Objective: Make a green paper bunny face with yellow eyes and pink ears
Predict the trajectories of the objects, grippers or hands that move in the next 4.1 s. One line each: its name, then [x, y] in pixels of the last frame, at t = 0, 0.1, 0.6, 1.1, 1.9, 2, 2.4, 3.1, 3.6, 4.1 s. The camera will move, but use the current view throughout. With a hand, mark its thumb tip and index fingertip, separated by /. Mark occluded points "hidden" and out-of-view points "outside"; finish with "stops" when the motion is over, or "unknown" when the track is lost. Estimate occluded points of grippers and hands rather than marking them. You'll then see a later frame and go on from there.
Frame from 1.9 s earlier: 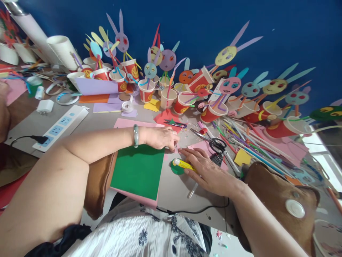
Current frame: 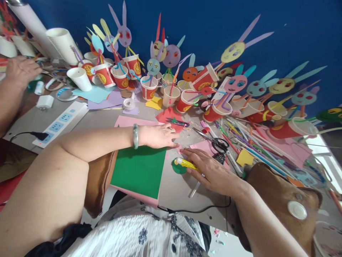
yellow glue stick: [185, 163] [185, 164] [195, 150] [190, 154] [195, 152] [193, 151] [187, 151] [203, 156] [202, 150] [202, 149]
right hand: [189, 168]/[180, 156] [188, 168]/[180, 157] [195, 153]/[192, 149] [187, 156]/[186, 152] [192, 154]/[191, 148] [190, 153]/[190, 149] [184, 153]/[185, 151] [197, 155]/[196, 153] [210, 148]/[204, 149] [211, 146]/[206, 150]

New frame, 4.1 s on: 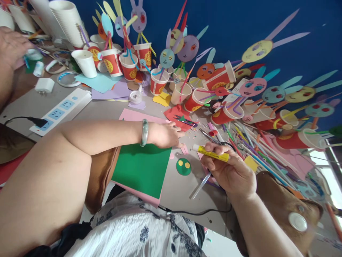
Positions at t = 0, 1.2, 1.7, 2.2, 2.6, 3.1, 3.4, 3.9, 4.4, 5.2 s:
yellow glue stick: [212, 153] [215, 151] [222, 148] [217, 153] [204, 163] [210, 164] [212, 163] [211, 166] [209, 165] [207, 163]
right hand: [223, 151]/[216, 154] [232, 152]/[226, 151] [229, 144]/[224, 145] [219, 155]/[218, 146] [208, 156]/[196, 158] [213, 154]/[198, 161] [215, 159]/[206, 166] [215, 156]/[198, 166] unknown

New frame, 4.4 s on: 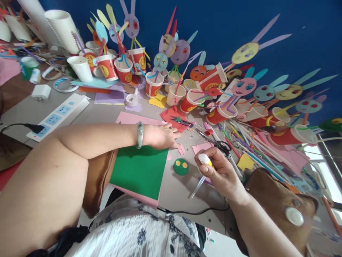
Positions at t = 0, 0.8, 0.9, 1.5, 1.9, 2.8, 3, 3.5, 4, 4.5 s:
yellow glue stick: [205, 164] [202, 162] [202, 162] [196, 157] [196, 153] [195, 152] [203, 153] [192, 153] [194, 151] [205, 151]

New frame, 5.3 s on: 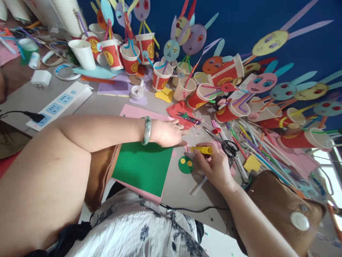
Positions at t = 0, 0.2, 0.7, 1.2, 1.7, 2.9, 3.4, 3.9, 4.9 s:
yellow glue stick: [201, 150] [202, 151] [201, 151] [197, 152] [199, 152] [200, 151] [206, 151] [205, 149] [225, 152]
right hand: [196, 149]/[198, 148] [196, 151]/[197, 150] [194, 151]/[196, 151] [192, 151]/[194, 150] [192, 152]/[194, 151] [195, 152]/[196, 150] [198, 151]/[199, 150] [198, 149]/[200, 147] [215, 148]/[218, 148]

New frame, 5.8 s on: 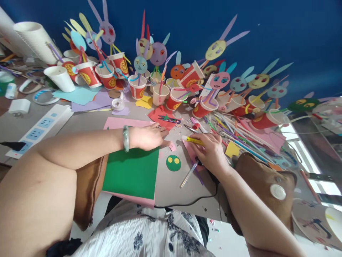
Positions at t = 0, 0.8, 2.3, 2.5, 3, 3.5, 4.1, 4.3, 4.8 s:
yellow glue stick: [193, 140] [189, 143] [189, 143] [184, 141] [185, 144] [184, 141] stops
small pink paper ear: [173, 146] [173, 146] [172, 142] [173, 142] [173, 141] [180, 142] stops
left hand: [161, 141]/[170, 144] [161, 140]/[171, 146] [171, 141]/[168, 142] [170, 141]/[168, 140] [170, 138]/[170, 140] [183, 140]/[173, 143] [185, 143]/[173, 144] [181, 144]/[174, 145] [183, 140]/[173, 145]
right hand: [190, 141]/[189, 139] [185, 157]/[186, 160] [180, 152]/[181, 152] [181, 147]/[180, 147] [180, 145]/[179, 143] [177, 142]/[184, 145] [183, 142]/[183, 147] [181, 142]/[182, 144] [183, 143]/[183, 148]

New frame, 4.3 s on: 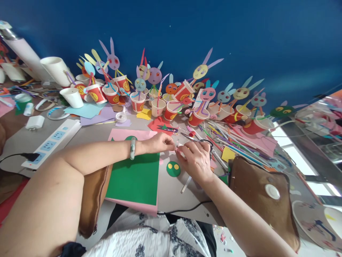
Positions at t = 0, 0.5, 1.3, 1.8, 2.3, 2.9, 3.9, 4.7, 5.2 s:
small pink paper ear: [176, 148] [176, 148] [171, 151] [170, 151] [170, 153] [167, 152] [167, 153] [166, 157] [168, 161]
left hand: [178, 150]/[172, 151] [180, 146]/[171, 151] [170, 150]/[166, 149] [165, 147]/[164, 148] [171, 152]/[166, 149] [168, 153]/[165, 149] [165, 150]/[162, 150] [164, 150]/[168, 155] [172, 171]/[170, 159]
right hand: [179, 149]/[179, 151] [180, 149]/[181, 154] [183, 148]/[184, 152] [181, 150]/[182, 153] [182, 149]/[182, 153] [182, 150]/[181, 152] [181, 151]/[181, 151] [184, 149]/[183, 150] [185, 150]/[188, 153]

